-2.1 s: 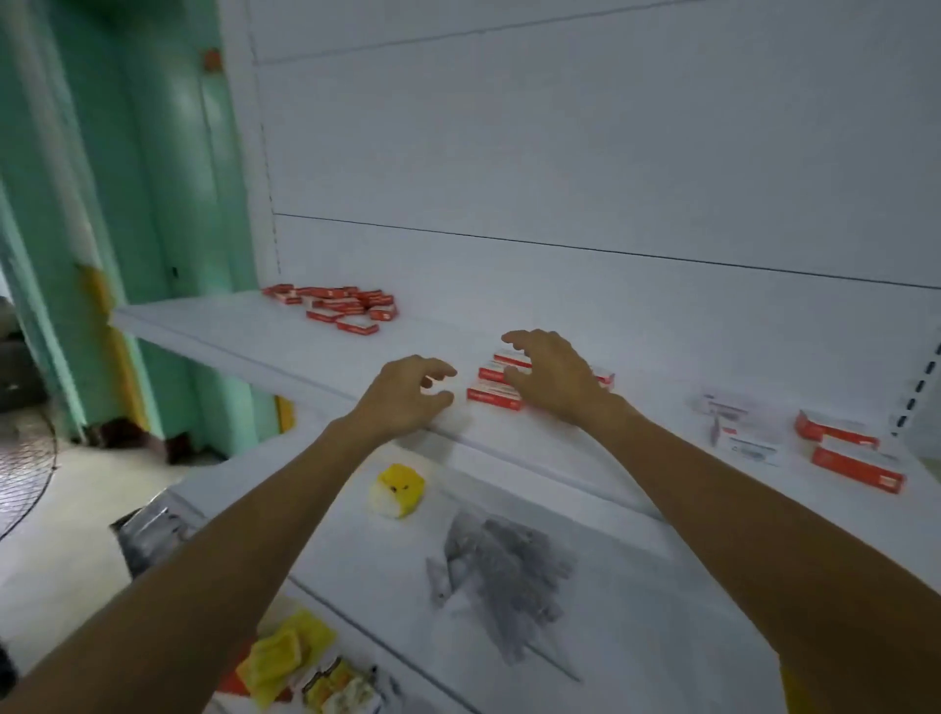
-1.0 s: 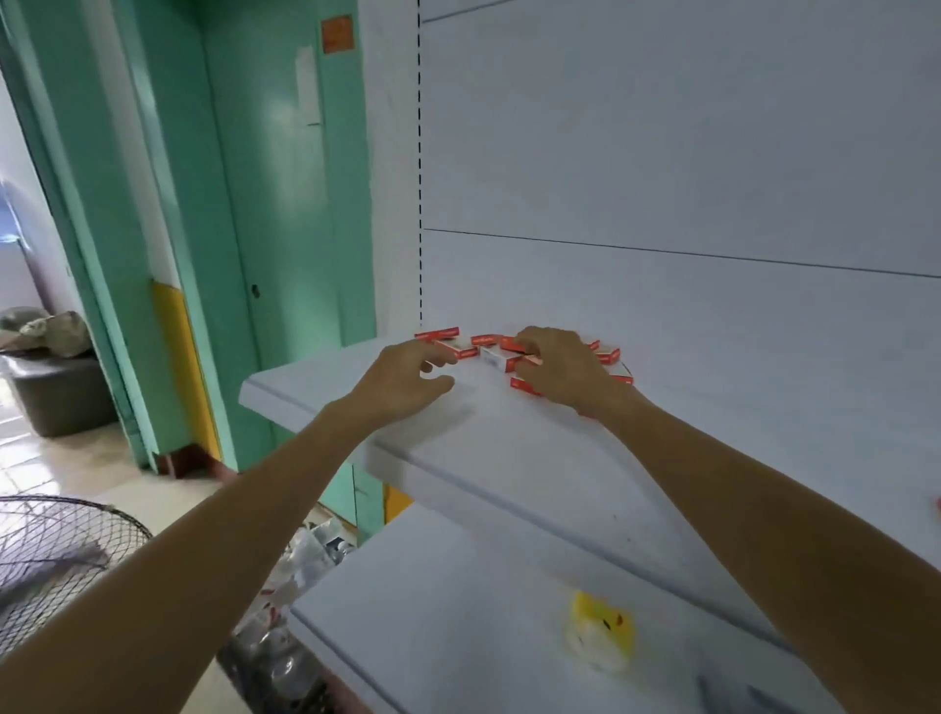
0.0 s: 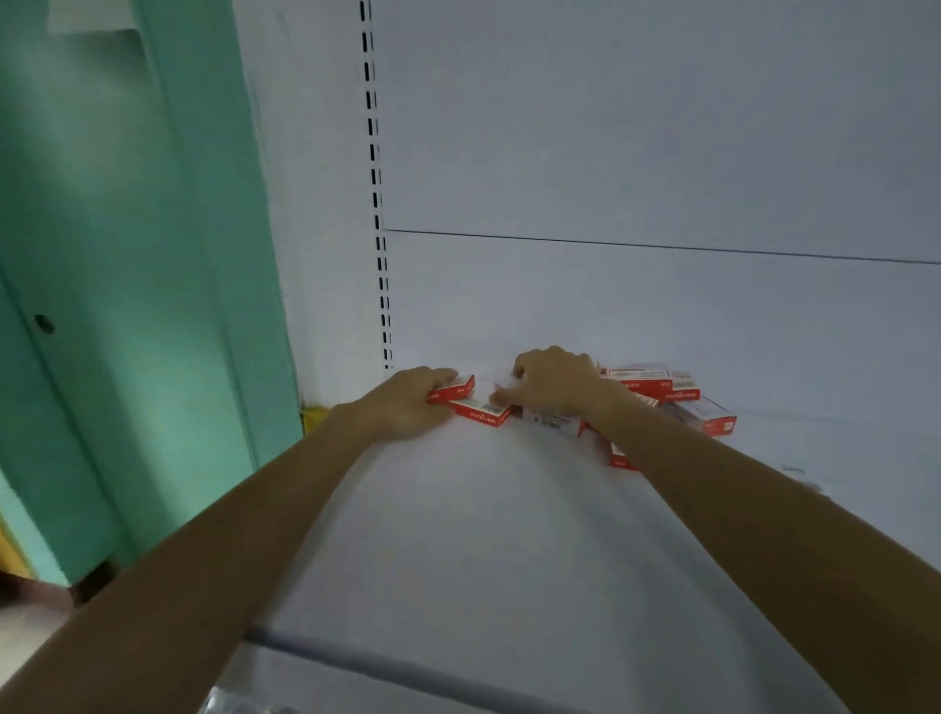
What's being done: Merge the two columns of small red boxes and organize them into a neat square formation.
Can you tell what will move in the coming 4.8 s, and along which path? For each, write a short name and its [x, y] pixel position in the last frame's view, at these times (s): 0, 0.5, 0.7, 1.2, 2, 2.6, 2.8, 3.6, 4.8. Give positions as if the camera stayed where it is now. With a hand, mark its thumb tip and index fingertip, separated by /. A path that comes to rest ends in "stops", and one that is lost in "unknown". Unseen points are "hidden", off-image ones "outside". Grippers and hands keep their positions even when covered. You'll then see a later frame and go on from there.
small red and white box: [453, 389] [490, 384] [578, 393] outside outside outside outside hidden hidden
small red and white box: [541, 380] [558, 367] [654, 374] outside outside outside outside hidden hidden
small red and white box: [482, 411] [482, 411] [482, 411] [482, 411] [482, 411] [482, 411] [482, 411] [482, 411] [481, 430]
left hand: [453, 405]/[456, 373] [499, 409]/[491, 369] [594, 423]/[580, 387] outside outside outside outside [516, 487]/[503, 442] [507, 447]/[485, 425]
right hand: [490, 394]/[520, 379] [565, 375]/[566, 355] [667, 394]/[664, 354] outside outside outside outside [609, 427]/[593, 370] [560, 402]/[559, 364]

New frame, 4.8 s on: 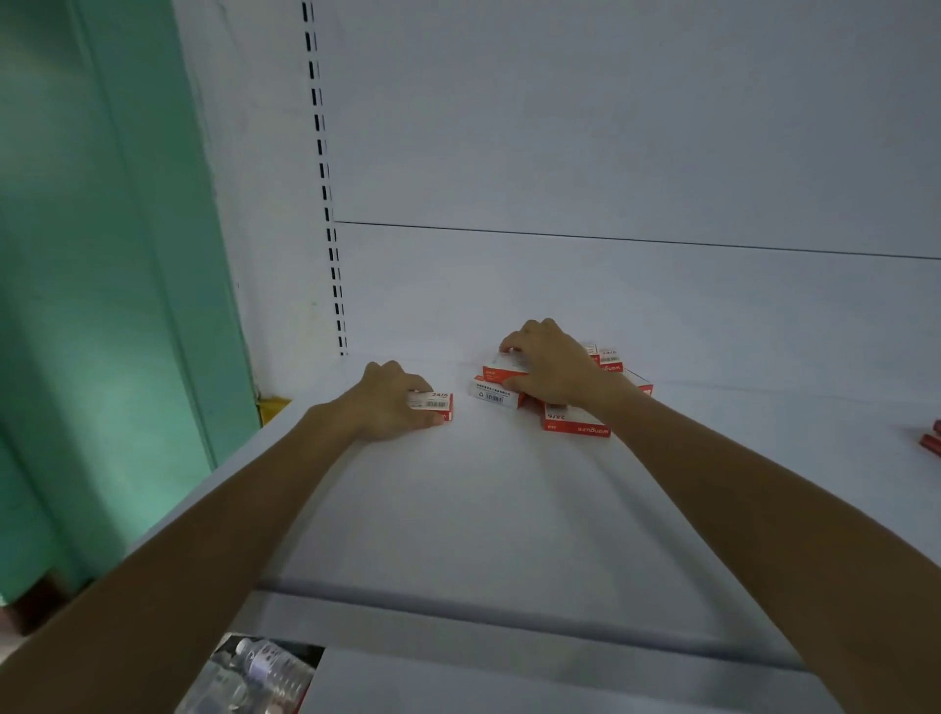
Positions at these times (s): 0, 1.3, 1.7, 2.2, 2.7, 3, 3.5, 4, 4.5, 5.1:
small red and white box: [431, 405] outside outside outside outside outside outside outside stops
small red and white box: [504, 368] outside outside outside outside outside outside outside stops
left hand: [453, 417]/[435, 401] outside outside outside outside outside outside outside [824, 645]/[756, 577] [587, 472]/[569, 445]
right hand: [501, 376]/[501, 344] outside outside outside outside outside outside outside [858, 519]/[791, 451] [652, 421]/[624, 377]

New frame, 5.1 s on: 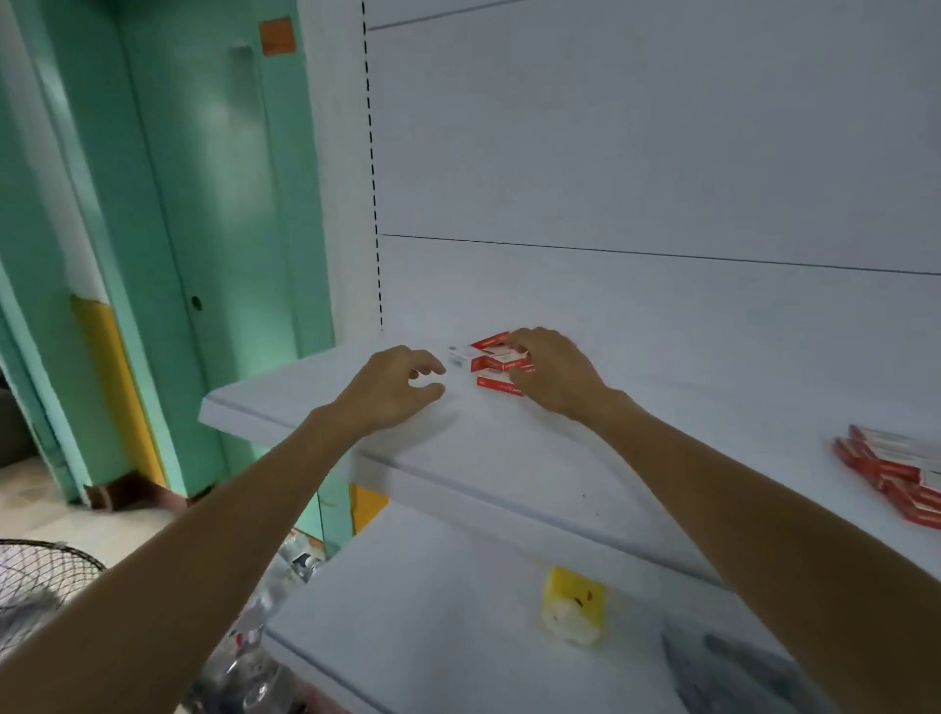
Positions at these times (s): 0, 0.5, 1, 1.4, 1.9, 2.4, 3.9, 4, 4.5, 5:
small red and white box: [498, 383] [498, 383] [511, 384] [482, 375] [501, 378] [584, 409] outside outside outside outside
small red and white box: [573, 399] [573, 399] [562, 399] [539, 394] [564, 405] [681, 444] outside outside hidden hidden
left hand: [443, 385]/[445, 372] [507, 360]/[514, 350] [509, 386]/[518, 374] [482, 380]/[496, 355] [494, 383]/[511, 361] [577, 418]/[594, 397] outside outside [607, 431]/[608, 416] [441, 363]/[449, 355]
right hand: [510, 367]/[506, 339] [579, 333]/[580, 309] [542, 400]/[563, 383] [517, 394]/[541, 382] [548, 409]/[568, 388] [647, 443]/[687, 430] outside outside [704, 419]/[699, 385] [520, 366]/[523, 352]

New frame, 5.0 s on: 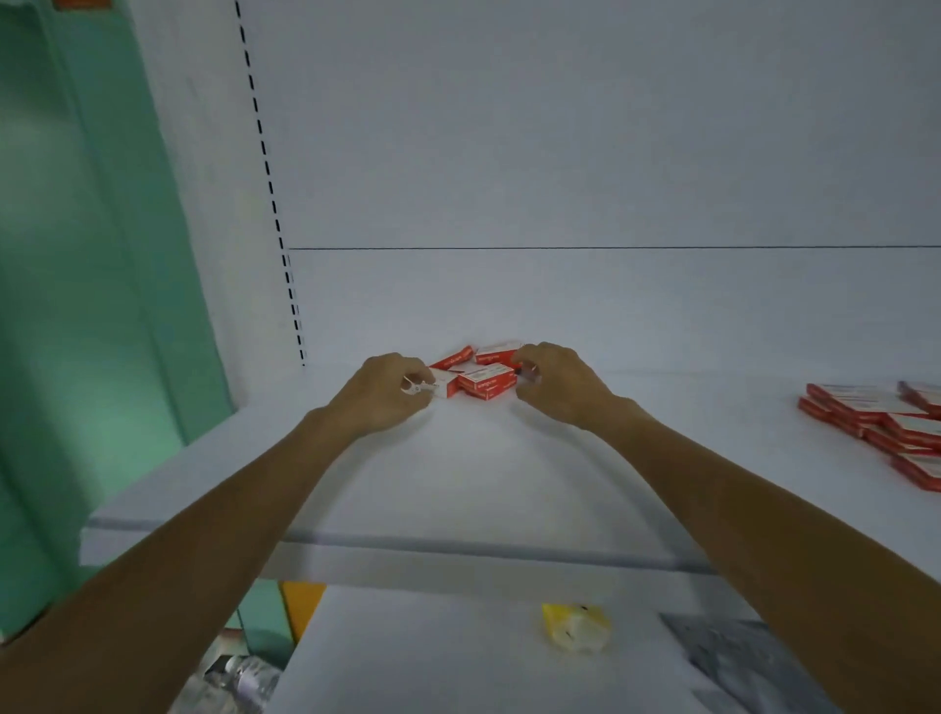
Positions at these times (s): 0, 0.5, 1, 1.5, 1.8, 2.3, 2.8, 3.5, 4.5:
small white box with red ends: [438, 384] [440, 377] [434, 396] [500, 405] [620, 415] [913, 459] [870, 440] outside outside
small red and white box: [487, 378] [485, 375] [486, 377] [580, 405] [741, 420] outside outside hidden hidden
left hand: [428, 397]/[431, 386] [457, 387]/[444, 364] [438, 402]/[427, 378] [512, 431]/[503, 384] [645, 447]/[625, 402] outside/[918, 435] [934, 473]/[877, 418] outside outside
right hand: [518, 384]/[512, 367] [474, 383]/[477, 364] [467, 387]/[480, 367] [565, 421]/[580, 384] [726, 438]/[737, 395] outside outside outside outside

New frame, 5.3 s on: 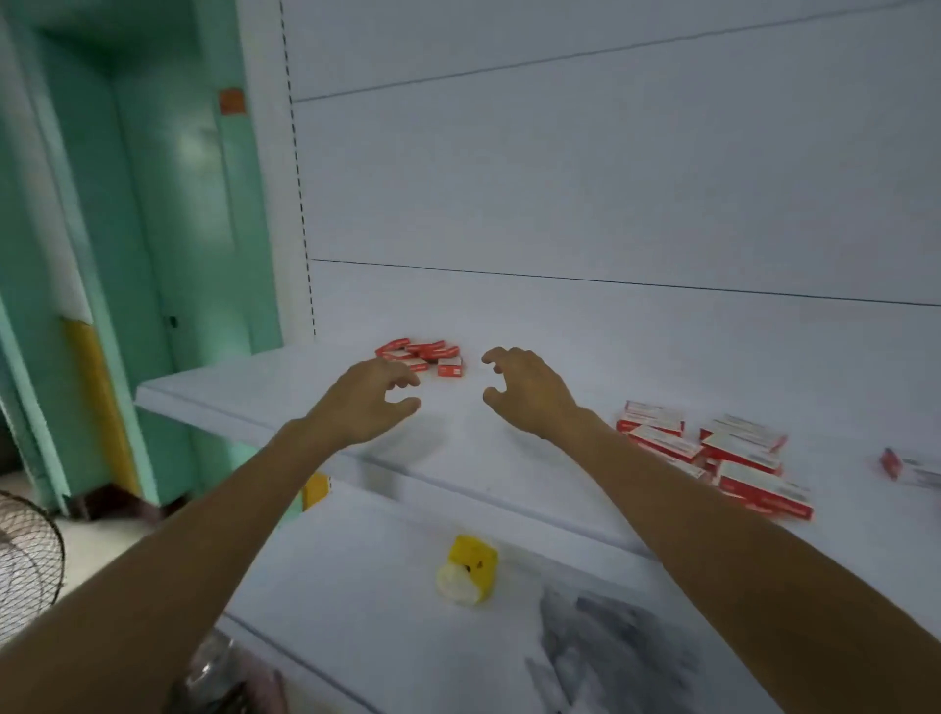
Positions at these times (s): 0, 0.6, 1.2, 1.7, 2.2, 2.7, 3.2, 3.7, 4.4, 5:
small red and white box: [393, 346] [393, 346] [393, 346] [395, 349] [390, 346] [449, 363] [591, 446] [687, 518] [669, 425] hidden
small red and white box: [426, 346] [426, 346] [426, 346] [422, 348] [435, 350] [516, 371] [742, 496] [907, 597] [769, 446] hidden
left hand: [418, 399]/[418, 383] [345, 379]/[350, 370] [371, 342]/[375, 336] [389, 353]/[386, 354] [380, 353]/[393, 335] [434, 375]/[449, 357] [570, 474]/[604, 430] [677, 554]/[700, 491] [675, 438]/[673, 410] [572, 422]/[566, 403]
right hand: [488, 385]/[486, 354] [404, 362]/[407, 346] [427, 323]/[437, 319] [404, 345]/[425, 339] [419, 348]/[439, 337] [494, 370]/[518, 359] [693, 499]/[744, 485] [853, 608]/[894, 553] [767, 456]/[773, 431] [642, 400]/[649, 388]

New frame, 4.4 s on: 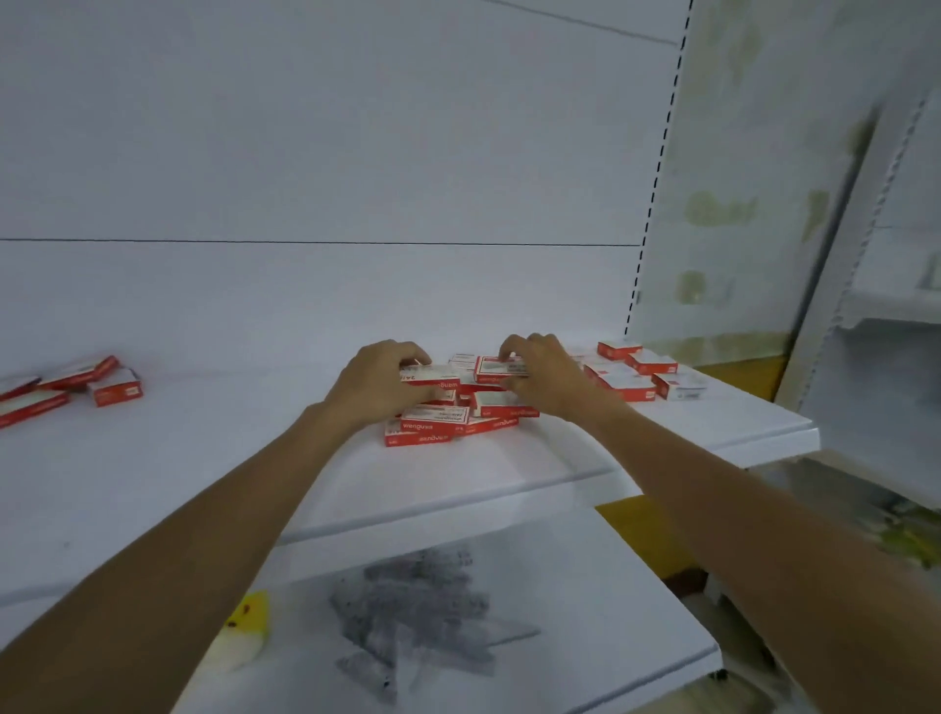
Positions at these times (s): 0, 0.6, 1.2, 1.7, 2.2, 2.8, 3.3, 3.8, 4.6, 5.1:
small red and white box: [29, 406] [29, 406] [29, 406] [29, 406] [19, 412] outside [255, 378] [465, 355] [420, 370] hidden
small red and white box: [79, 372] [79, 372] [79, 372] [79, 372] [71, 375] [75, 392] [350, 344] [546, 341] [466, 360] hidden
left hand: [444, 388]/[431, 363] [340, 406]/[324, 388] outside outside outside outside [222, 389]/[238, 362] [460, 364]/[457, 339] [405, 358]/[405, 352] [128, 461]/[128, 442]
right hand: [506, 378]/[502, 357] [402, 361]/[401, 348] [45, 379]/[45, 351] [63, 371]/[68, 351] [49, 385]/[81, 367] [78, 404]/[90, 379] [352, 356]/[356, 327] [554, 347]/[550, 324] [464, 340]/[469, 343] [239, 392]/[231, 368]

